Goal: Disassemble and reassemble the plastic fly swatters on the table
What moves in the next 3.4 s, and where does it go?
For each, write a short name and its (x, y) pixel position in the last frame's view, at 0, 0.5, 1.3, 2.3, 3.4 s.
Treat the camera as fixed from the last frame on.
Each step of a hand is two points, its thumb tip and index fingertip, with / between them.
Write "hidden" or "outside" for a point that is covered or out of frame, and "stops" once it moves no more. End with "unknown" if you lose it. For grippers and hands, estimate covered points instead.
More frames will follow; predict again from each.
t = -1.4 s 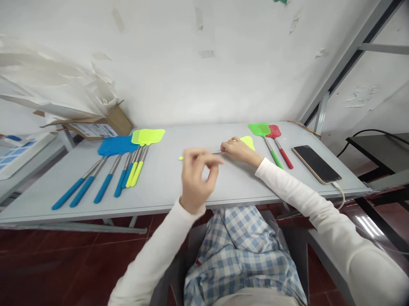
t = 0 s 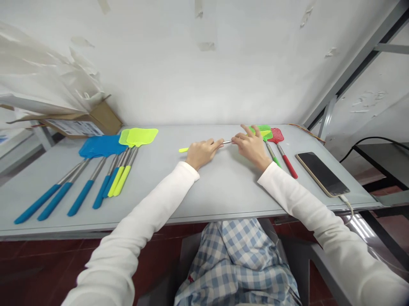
yellow-green telescopic fly swatter: (227, 142) (223, 127) (221, 132) (223, 146) (226, 124)
left hand: (221, 146)/(220, 143) (189, 135)/(188, 133) (187, 136)/(185, 136) (222, 147)/(217, 147) (178, 132)/(176, 134)
right hand: (237, 140)/(231, 142) (265, 122)/(261, 125) (261, 128)/(258, 131) (230, 147)/(231, 146) (287, 114)/(280, 118)

